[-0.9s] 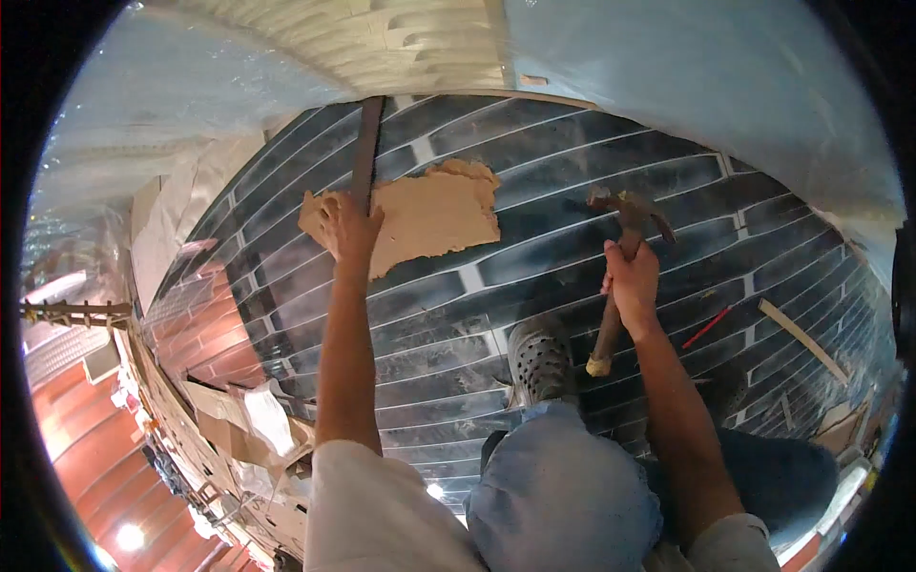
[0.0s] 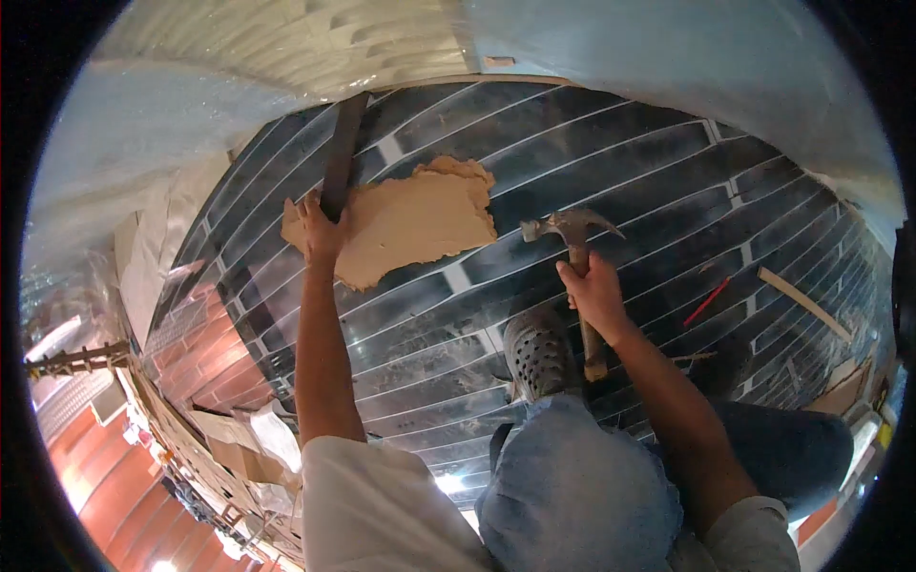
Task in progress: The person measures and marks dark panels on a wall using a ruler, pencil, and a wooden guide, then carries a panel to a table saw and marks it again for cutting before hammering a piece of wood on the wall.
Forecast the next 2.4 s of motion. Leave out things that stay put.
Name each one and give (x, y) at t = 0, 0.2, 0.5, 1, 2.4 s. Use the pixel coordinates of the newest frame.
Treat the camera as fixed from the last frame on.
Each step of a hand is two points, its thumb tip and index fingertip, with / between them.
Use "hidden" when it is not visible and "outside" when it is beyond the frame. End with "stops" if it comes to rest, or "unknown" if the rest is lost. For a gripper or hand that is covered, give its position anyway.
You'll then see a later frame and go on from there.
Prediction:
claw hammer with wooden handle: (581, 269) (584, 268) (607, 258) (763, 310) (794, 267)
dark flat strip: (342, 157) (389, 172) (475, 195) (599, 214) (695, 252)
torn brown cardboard piece: (401, 222) (418, 220) (482, 232) (595, 252) (640, 255)
left hand: (343, 213)/(316, 190) (373, 228)/(351, 204) (440, 248)/(429, 216) (560, 248)/(561, 214) (670, 300)/(661, 260)
right hand: (560, 265)/(572, 270) (563, 263)/(576, 267) (592, 266)/(602, 260) (761, 340)/(764, 330) (789, 280)/(793, 267)

